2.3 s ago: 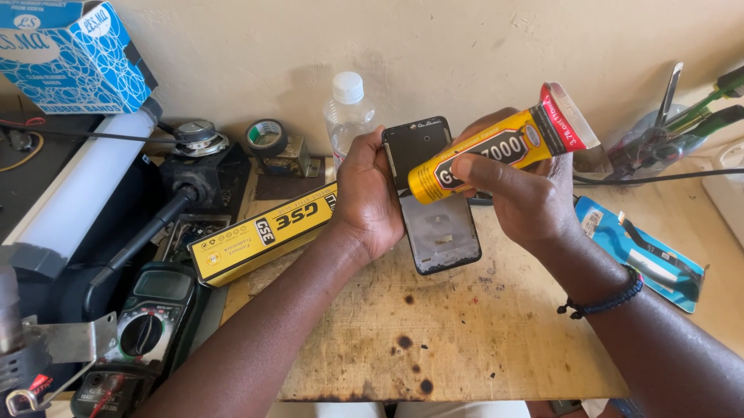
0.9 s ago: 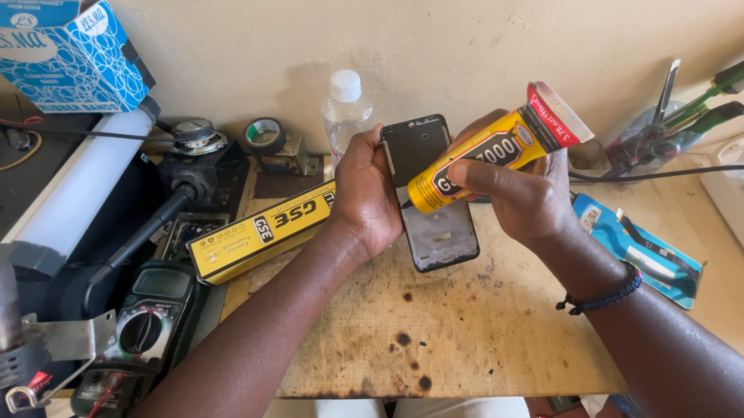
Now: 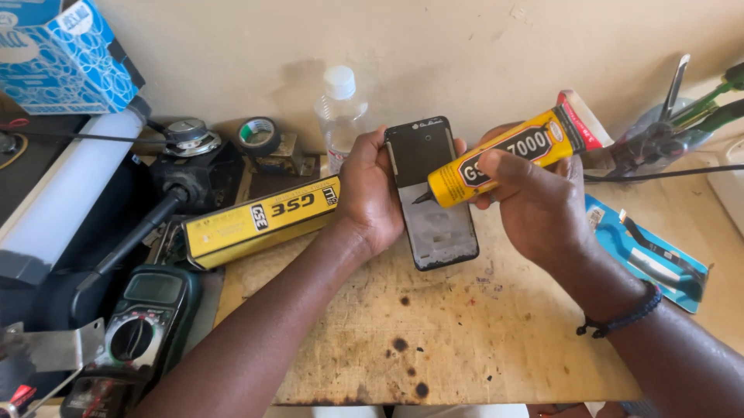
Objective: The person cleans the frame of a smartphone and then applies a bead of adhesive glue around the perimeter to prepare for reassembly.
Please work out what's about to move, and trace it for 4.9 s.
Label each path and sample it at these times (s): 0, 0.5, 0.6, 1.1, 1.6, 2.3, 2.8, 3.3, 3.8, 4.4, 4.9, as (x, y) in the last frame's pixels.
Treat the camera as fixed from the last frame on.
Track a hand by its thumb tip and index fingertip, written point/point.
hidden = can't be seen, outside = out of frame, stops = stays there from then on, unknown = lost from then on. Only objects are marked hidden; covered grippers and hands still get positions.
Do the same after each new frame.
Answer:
yellow glue tube: (516, 152) (497, 174) (499, 172) (505, 174) (506, 175) (506, 182) stops
right hand: (487, 157)/(486, 155) (460, 187)/(467, 174) (461, 186)/(469, 173) (464, 188)/(475, 177) (464, 190)/(474, 174) (464, 197)/(471, 180) (464, 195)/(469, 178) (464, 197)/(471, 179) (463, 199)/(469, 182) (463, 202)/(468, 183) (463, 207)/(483, 182)

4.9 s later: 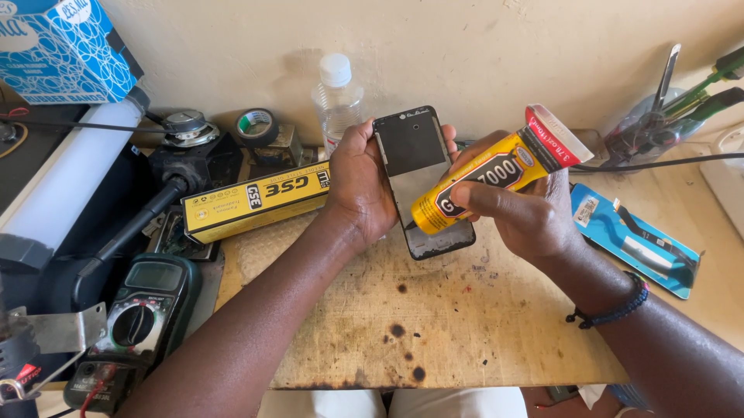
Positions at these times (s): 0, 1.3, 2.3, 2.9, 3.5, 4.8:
yellow glue tube: (498, 173) (492, 183) (489, 189) (490, 190) (495, 188) (503, 178)
right hand: (457, 194)/(476, 170) (453, 206)/(461, 193) (452, 211)/(455, 196) (454, 213)/(451, 199) (457, 212)/(454, 197) (464, 205)/(463, 186)

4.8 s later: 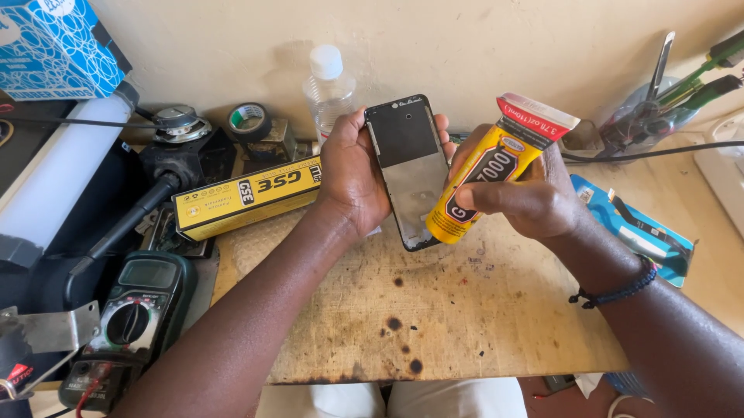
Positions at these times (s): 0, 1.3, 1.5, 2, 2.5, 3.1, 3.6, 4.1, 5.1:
yellow glue tube: (496, 168) (504, 162) (506, 159) (514, 156) (519, 154) (524, 150) (528, 149) (548, 116) (500, 226)
left hand: (366, 110)/(427, 106) (364, 109)/(430, 108) (366, 109)/(430, 109) (367, 110)/(431, 108) (367, 110)/(431, 109) (367, 111)/(431, 109) (367, 110)/(431, 108) (370, 110)/(430, 107) (377, 105)/(443, 107)
right hand: (458, 196)/(457, 178) (472, 191)/(469, 168) (471, 189)/(475, 148) (478, 187)/(483, 144) (482, 184)/(482, 152) (488, 184)/(490, 139) (490, 182)/(505, 101) (518, 130)/(519, 118) (468, 229)/(485, 214)

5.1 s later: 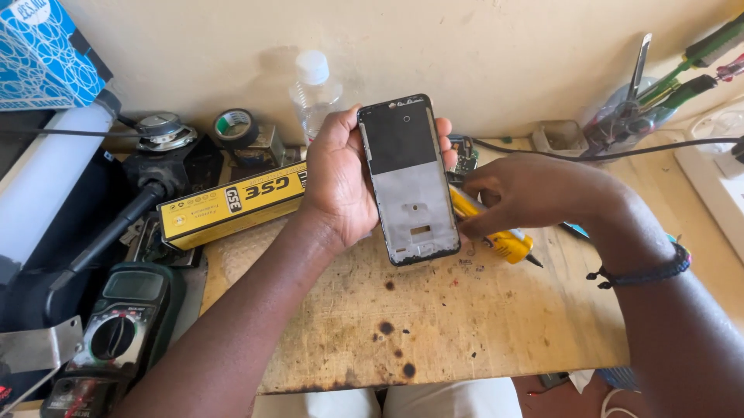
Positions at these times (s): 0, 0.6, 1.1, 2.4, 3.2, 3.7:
black and silver smartphone frame: (409, 180) (407, 174) (419, 147) (393, 170) (417, 201) (421, 205)
yellow glue tube: (488, 226) (461, 190) (461, 190) (476, 207) (503, 97) (497, 110)
left hand: (362, 109)/(429, 110) (345, 120)/(406, 111) (330, 98)/(402, 84) (351, 92)/(435, 126) (380, 118)/(455, 146) (383, 121)/(458, 141)
right hand: (457, 230)/(473, 214) (409, 249)/(440, 125) (438, 205)/(454, 90) (463, 222)/(471, 194) (501, 95)/(507, 90) (482, 102)/(498, 103)

